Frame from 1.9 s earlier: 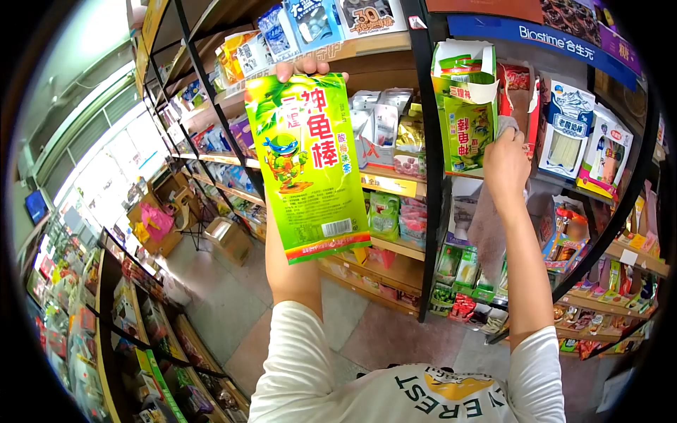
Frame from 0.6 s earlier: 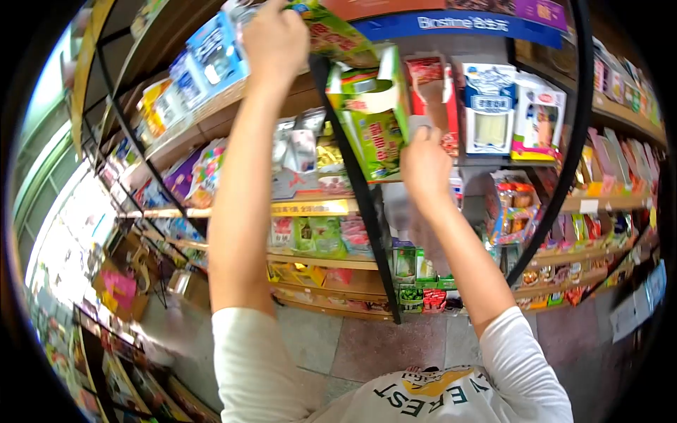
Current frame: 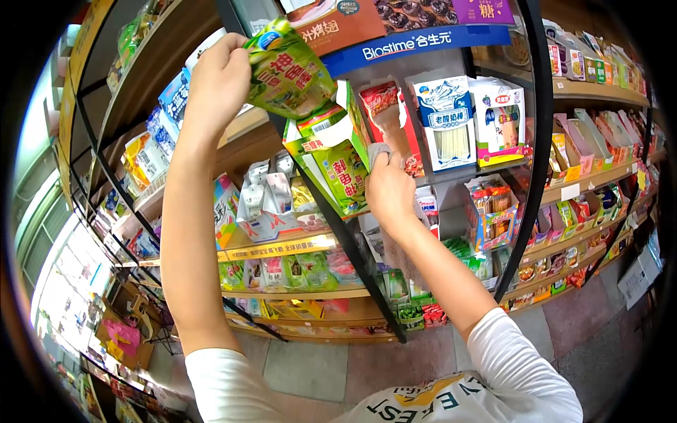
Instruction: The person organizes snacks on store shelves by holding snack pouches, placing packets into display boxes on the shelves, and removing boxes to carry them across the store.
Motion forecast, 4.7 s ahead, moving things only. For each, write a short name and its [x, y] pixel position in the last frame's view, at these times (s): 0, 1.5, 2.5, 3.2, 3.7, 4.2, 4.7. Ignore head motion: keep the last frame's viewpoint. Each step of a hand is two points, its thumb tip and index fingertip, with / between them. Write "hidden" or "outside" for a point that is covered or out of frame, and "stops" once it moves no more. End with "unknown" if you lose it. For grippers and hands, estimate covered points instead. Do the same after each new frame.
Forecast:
large lime-green snack pouch: [288, 76] [319, 106] [359, 146] stops
gray cleaning cloth: [385, 211] [380, 182] [492, 256] [548, 306] [530, 290] [532, 306] [541, 306]
lime-green window display box: [333, 150] [333, 156] [354, 140] [376, 155] stops
black and purple snack pouch: hidden hidden hidden hidden [516, 234] [517, 267] [520, 268]
left hand: [241, 50]/[249, 54] [297, 106]/[291, 97] [339, 135]/[341, 115] outside [498, 201]/[503, 212] [505, 236]/[510, 243] [503, 239]/[508, 247]
right hand: [376, 173]/[384, 165] [372, 169]/[382, 161] [475, 222]/[486, 205] [550, 289]/[558, 277] [535, 276]/[537, 263] [534, 279]/[528, 267] [537, 282]/[533, 270]

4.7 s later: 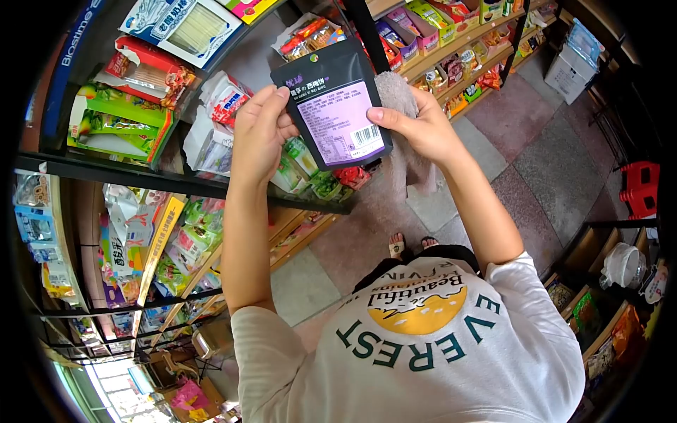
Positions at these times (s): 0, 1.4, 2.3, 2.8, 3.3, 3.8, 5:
gray cleaning cloth: [404, 143] hidden [448, 163] [513, 146] [573, 144] [575, 116] [551, 4]

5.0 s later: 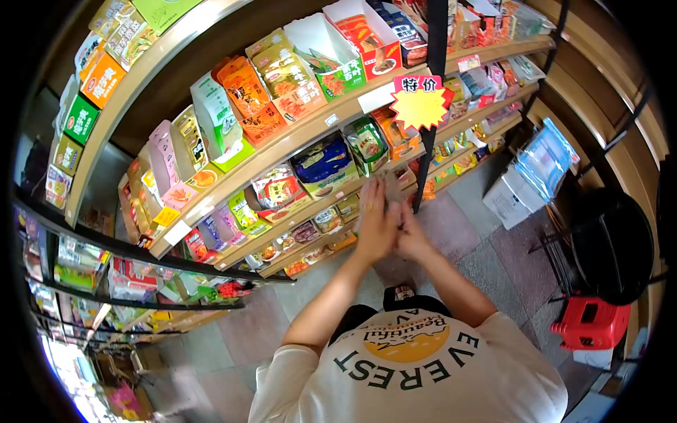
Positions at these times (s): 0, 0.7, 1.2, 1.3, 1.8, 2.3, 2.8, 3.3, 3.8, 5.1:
gray cleaning cloth: [389, 196] [493, 249] [489, 343] [489, 326] [469, 221] [448, 227] [465, 170] [430, 87] [416, 89] [420, 92]
small green snack packets: [320, 61] [320, 61] [320, 61] [320, 61] [325, 55] [336, 56] [326, 51] [321, 43] [317, 39] [311, 39]
left hand: [387, 203]/[376, 182] [320, 56]/[318, 37] [311, 67]/[321, 59] [311, 66]/[321, 59] [306, 50]/[313, 44] [340, 43]/[341, 42] [315, 42]/[322, 38] [319, 39]/[310, 35] [312, 39]/[273, 24] [306, 35]/[304, 35]
right hand: [389, 226]/[393, 194] [489, 263]/[493, 251] [484, 334]/[489, 331] [486, 324]/[491, 319] [469, 227]/[474, 214] [450, 231]/[452, 217] [477, 164]/[472, 141] [401, 67]/[385, 36] [397, 69]/[393, 45] [398, 70]/[391, 45]

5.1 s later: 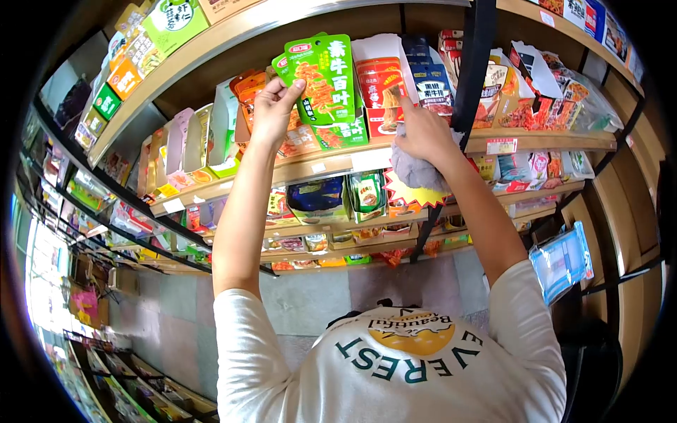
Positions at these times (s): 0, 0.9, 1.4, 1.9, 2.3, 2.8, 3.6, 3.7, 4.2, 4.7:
gray cleaning cloth: [419, 169] [419, 169] [422, 170] [444, 159] [458, 191] [438, 211] [410, 191] [412, 197] [430, 283] [412, 336]
small green snack packets: [319, 79] [293, 68] [385, 67] [387, 70] [388, 80] [388, 80] [385, 54] [398, 60] [446, 177] [460, 266]
red display box: [383, 87] [383, 87] [383, 87] [383, 87] [383, 87] [386, 92] [389, 66] [392, 72] [433, 180] [445, 259]
green and white display box: [338, 127] [338, 127] [338, 127] [338, 127] [338, 127] [338, 127] [338, 127] [338, 127] [338, 127] [336, 97]
gold and orange display box: [296, 132] [296, 132] [296, 132] [296, 132] [296, 132] [296, 132] [296, 132] [296, 132] [296, 132] [289, 105]
left hand: [301, 81]/[303, 79] [273, 63]/[279, 57] [380, 65]/[353, 44] [379, 122]/[390, 102] [384, 121]/[389, 117] [393, 76]/[391, 89] [399, 113]/[399, 97] [403, 137]/[405, 118] [364, 241]/[370, 225] [336, 149]/[325, 127]
right hand: [403, 137]/[407, 105] [402, 138]/[409, 109] [405, 139]/[416, 111] [402, 138]/[406, 111] [416, 178]/[417, 160] [444, 195]/[438, 177] [414, 161]/[427, 114] [413, 159]/[422, 103] [443, 257]/[459, 254] [428, 317]/[442, 318]

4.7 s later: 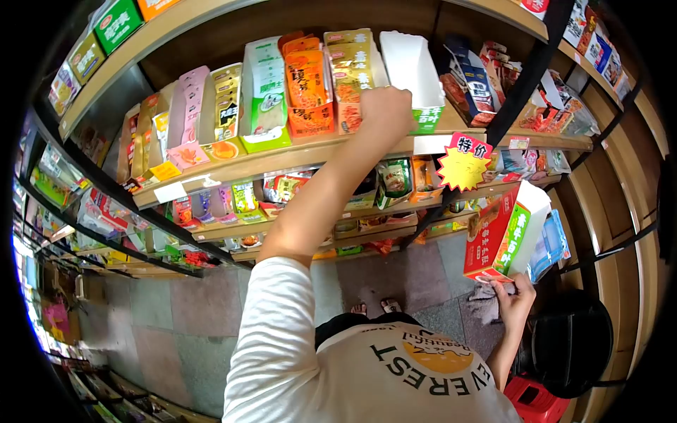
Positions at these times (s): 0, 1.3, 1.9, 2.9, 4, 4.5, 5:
gray cleaning cloth: [484, 304] [515, 335] hidden [435, 396] [511, 369] [500, 374] [499, 375]
small green snack packets: [513, 238] [536, 272] [453, 286] [413, 353] [477, 354] [462, 357] [460, 356]
red display box: [504, 233] [530, 274] [452, 291] [414, 359] [485, 356] [468, 360] [465, 361]
green and white display box: [413, 79] [509, 181] [357, 340] [330, 377] [443, 393] [429, 404] [421, 403]
gold and orange display box: [354, 76] [415, 176] [318, 355] [301, 385] [429, 400] [409, 415] [405, 418]
left hand: [412, 129]/[399, 106] [473, 272]/[451, 262] [379, 371]/[357, 376] [351, 398]/[332, 395] [450, 396]/[438, 404] [446, 402]/[435, 408] [439, 403]/[431, 407]
right hand: [496, 283]/[508, 282] [526, 311]/[532, 307] [469, 328]/[479, 316] [424, 393]/[429, 381] [497, 374]/[500, 366] [490, 375]/[493, 367] [487, 375]/[490, 368]

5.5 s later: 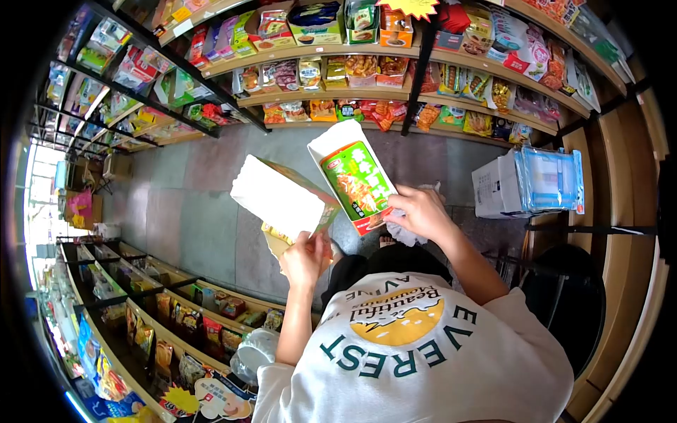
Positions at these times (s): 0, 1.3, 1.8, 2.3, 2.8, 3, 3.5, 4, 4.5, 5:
gray cleaning cloth: [410, 227] [205, 179] [155, 165] [122, 160] [101, 169] [98, 170] [89, 176] [82, 181] [78, 182] [73, 196]
small green snack packets: [358, 180] [181, 167] [138, 164] [113, 170] [96, 173] [94, 172] [86, 180] [79, 180] [75, 183] [71, 198]
red display box: [354, 177] [179, 167] [137, 165] [113, 170] [96, 173] [93, 171] [85, 180] [79, 182] [75, 184] [71, 198]
green and white display box: [282, 199] [153, 212] [133, 221] [111, 219] [95, 210] [92, 206] [89, 215] [78, 207] [70, 201] [78, 216]
gold and orange display box: [291, 241] [163, 236] [147, 226] [116, 224] [96, 218] [93, 213] [89, 219] [78, 213] [71, 207] [78, 220]
left hand: [319, 236]/[313, 240] [170, 225]/[170, 229] [146, 221]/[148, 228] [119, 216]/[119, 219] [101, 210]/[101, 211] [97, 205]/[97, 207] [92, 211]/[92, 214] [80, 207]/[80, 209] [73, 201]/[73, 203] [79, 215]/[79, 216]
right hand: [390, 219]/[394, 207] [197, 179]/[199, 170] [150, 166]/[149, 162] [120, 168]/[119, 165] [100, 172]/[100, 169] [97, 170]/[97, 167] [88, 178]/[88, 176] [81, 181]/[81, 179] [77, 182]/[77, 181] [72, 196]/[72, 195]

